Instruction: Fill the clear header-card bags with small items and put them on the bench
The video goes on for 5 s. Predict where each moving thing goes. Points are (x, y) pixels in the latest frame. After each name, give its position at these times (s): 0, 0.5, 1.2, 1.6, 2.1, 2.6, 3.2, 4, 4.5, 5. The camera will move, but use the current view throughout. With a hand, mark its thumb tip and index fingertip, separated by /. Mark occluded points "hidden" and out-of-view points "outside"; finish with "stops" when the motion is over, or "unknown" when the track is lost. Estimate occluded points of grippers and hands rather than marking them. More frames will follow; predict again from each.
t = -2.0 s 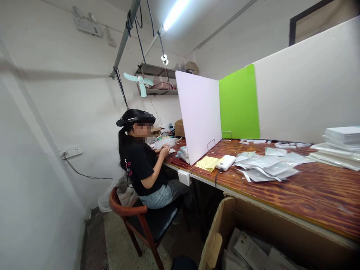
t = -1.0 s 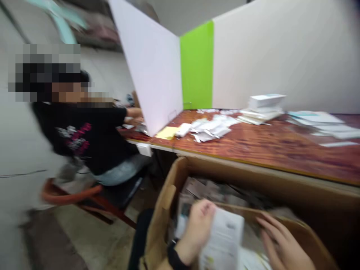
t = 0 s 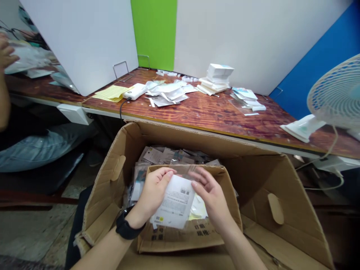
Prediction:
clear bag with white printed header card: (174, 200) (181, 211) (185, 232) (181, 225) (183, 225) (190, 230) (188, 234) (184, 197) (195, 163) (195, 163)
left hand: (176, 171)/(177, 174) (176, 179)/(179, 179) (171, 191)/(174, 190) (161, 188)/(162, 189) (162, 189)/(165, 192) (169, 189)/(169, 196) (170, 191)/(165, 194) (165, 171)/(166, 162) (156, 167)/(157, 161) (155, 168)/(158, 164)
right hand: (193, 182)/(195, 169) (201, 185)/(198, 179) (217, 204)/(205, 204) (229, 222)/(217, 224) (210, 199)/(215, 212) (216, 199)/(221, 211) (209, 194)/(212, 207) (207, 175)/(207, 186) (207, 171)/(199, 168) (198, 174)/(192, 182)

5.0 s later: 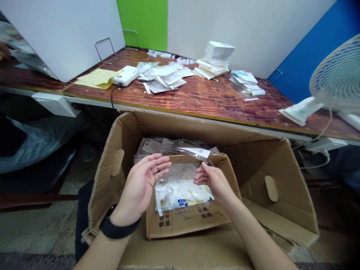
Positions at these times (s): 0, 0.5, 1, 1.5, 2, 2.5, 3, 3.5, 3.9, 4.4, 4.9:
clear bag with white printed header card: hidden hidden hidden (171, 91) (187, 180) (182, 187) (179, 185) (183, 183) (195, 184) (186, 187) (189, 197)
right hand: (202, 162)/(196, 170) (192, 151)/(188, 151) (134, 97)/(139, 98) (183, 38)/(184, 47) (201, 159)/(197, 156) (193, 172)/(189, 167) (190, 176)/(189, 171) (201, 171)/(198, 161) (202, 172)/(195, 166) (201, 170)/(197, 174) (207, 174)/(203, 169)

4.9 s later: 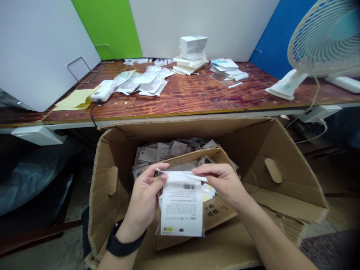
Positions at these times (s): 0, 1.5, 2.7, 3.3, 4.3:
clear bag with white printed header card: (182, 204) (180, 201) (192, 194) (199, 191) (190, 178)
left hand: (169, 175)/(167, 167) (161, 178)/(159, 170) (174, 181)/(158, 155) (200, 189)/(197, 195) (195, 172)/(198, 172)
right hand: (198, 175)/(192, 171) (201, 185)/(194, 166) (204, 168)/(204, 160) (208, 175)/(201, 170) (200, 172)/(194, 174)

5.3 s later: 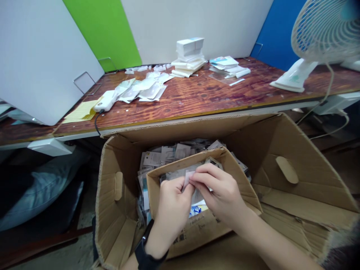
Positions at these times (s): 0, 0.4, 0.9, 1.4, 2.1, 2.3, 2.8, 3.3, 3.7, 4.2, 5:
clear bag with white printed header card: (192, 189) (194, 193) (193, 200) (195, 198) (196, 201) (195, 201) (192, 201) (189, 203) (190, 202) (190, 201) (187, 204)
left hand: (194, 180)/(187, 196) (195, 182)/(187, 198) (197, 185)/(196, 194) (195, 185)/(194, 192) (199, 184)/(193, 196) (198, 183)/(191, 198) (196, 185)/(190, 198) (195, 189)/(189, 198) (193, 184)/(192, 195) (192, 185)/(188, 198) (191, 187)/(188, 197)
right hand: (197, 180)/(190, 182) (197, 178)/(193, 184) (200, 182)/(199, 189) (201, 179)/(198, 182) (196, 182)/(188, 184) (194, 183)/(186, 184) (195, 181)/(194, 188) (197, 186)/(190, 192) (193, 180)/(187, 174) (191, 180)/(187, 184) (192, 186)/(185, 191)

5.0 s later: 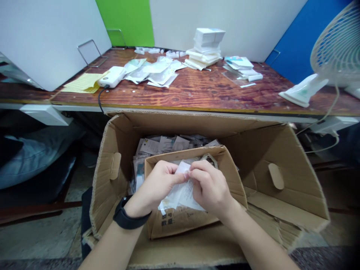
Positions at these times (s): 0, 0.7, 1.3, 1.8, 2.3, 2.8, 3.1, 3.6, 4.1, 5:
clear bag with white printed header card: (188, 189) (187, 192) (186, 193) (186, 191) (185, 187) (185, 182) (185, 179) (189, 185) (194, 189) (196, 191)
left hand: (194, 175)/(189, 184) (194, 179)/(183, 188) (193, 180)/(184, 188) (191, 179)/(187, 184) (189, 175)/(189, 179) (190, 172)/(191, 173) (187, 169)/(185, 173) (192, 174)/(190, 182) (195, 178)/(192, 186) (196, 182)/(192, 189)
right hand: (194, 174)/(188, 177) (197, 180)/(193, 184) (196, 180)/(198, 188) (197, 180)/(200, 187) (197, 175)/(193, 172) (195, 181)/(190, 179) (191, 180)/(187, 179) (195, 165)/(195, 165) (194, 167)/(196, 171) (196, 172)/(200, 173)

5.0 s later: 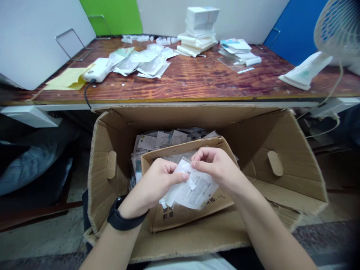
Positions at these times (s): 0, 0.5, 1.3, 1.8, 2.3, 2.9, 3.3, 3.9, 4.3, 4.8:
clear bag with white printed header card: (193, 185) (194, 189) (199, 161) (193, 157) (196, 160) (194, 164) (195, 169) (191, 162) (187, 163) (191, 161)
left hand: (192, 176)/(189, 183) (192, 181)/(189, 188) (183, 158)/(180, 164) (177, 155)/(174, 164) (177, 155)/(177, 162) (177, 155)/(177, 158) (177, 156)/(175, 162) (188, 161)/(183, 158) (185, 159)/(188, 166) (173, 155)/(172, 163)
right hand: (193, 165)/(197, 166) (195, 167)/(199, 159) (215, 145)/(222, 144) (208, 145)/(210, 142) (213, 143)/(217, 141) (216, 141)/(207, 144) (203, 147)/(201, 158) (200, 148)/(199, 156) (190, 152)/(186, 155) (200, 147)/(196, 150)

